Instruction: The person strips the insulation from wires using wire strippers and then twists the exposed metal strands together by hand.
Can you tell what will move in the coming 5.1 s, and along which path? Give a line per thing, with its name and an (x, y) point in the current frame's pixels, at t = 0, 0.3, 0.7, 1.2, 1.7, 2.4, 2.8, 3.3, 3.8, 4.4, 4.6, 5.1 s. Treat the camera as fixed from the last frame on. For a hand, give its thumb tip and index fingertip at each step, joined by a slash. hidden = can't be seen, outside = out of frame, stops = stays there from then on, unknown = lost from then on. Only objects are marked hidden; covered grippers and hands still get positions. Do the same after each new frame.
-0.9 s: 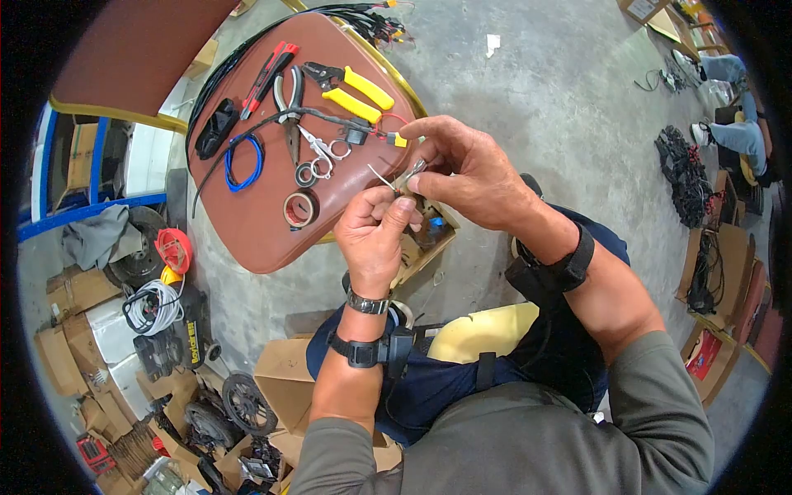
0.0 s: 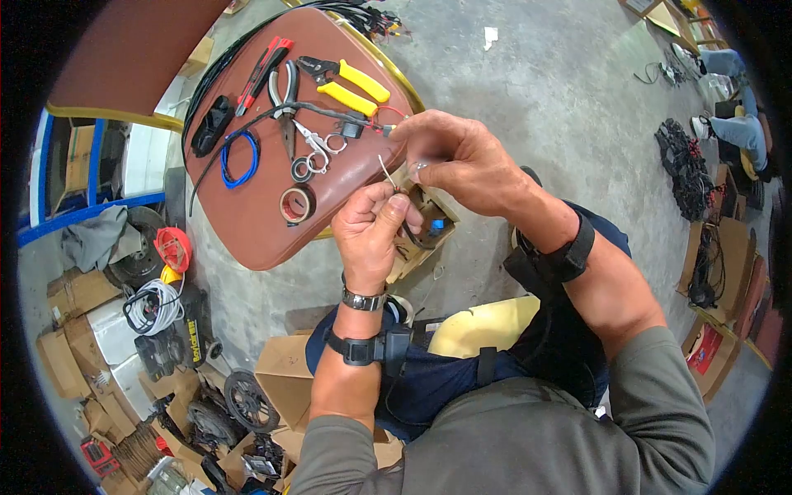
black cable with stripped wire ends: (398, 193) (398, 194) (383, 188) (395, 197) (389, 195) (406, 202) (411, 201) (414, 204) (402, 206) (401, 198) (404, 200) (395, 197)
left hand: (400, 198)/(400, 191) (399, 201)/(403, 196) (381, 192)/(386, 184) (391, 204)/(399, 195) (387, 201)/(392, 198) (411, 212)/(401, 209) (418, 214)/(407, 207) (419, 217)/(414, 207) (406, 214)/(400, 210) (411, 206)/(396, 207) (412, 206)/(398, 211) (405, 205)/(391, 205)
right hand: (421, 175)/(392, 140) (423, 170)/(398, 142) (414, 192)/(386, 157) (417, 169)/(393, 137) (416, 174)/(391, 140) (424, 172)/(404, 149) (426, 183)/(398, 158) (427, 179)/(400, 153) (430, 151)/(416, 131) (415, 185)/(396, 162) stops

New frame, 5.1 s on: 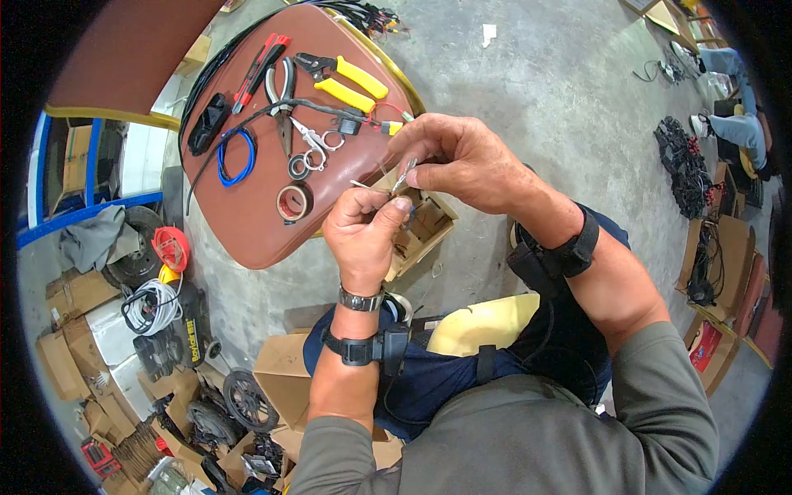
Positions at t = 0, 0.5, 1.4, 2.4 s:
left hand: (403, 202)/(390, 202) (398, 199)/(391, 201) (413, 206)/(398, 207) (384, 205)/(389, 198)

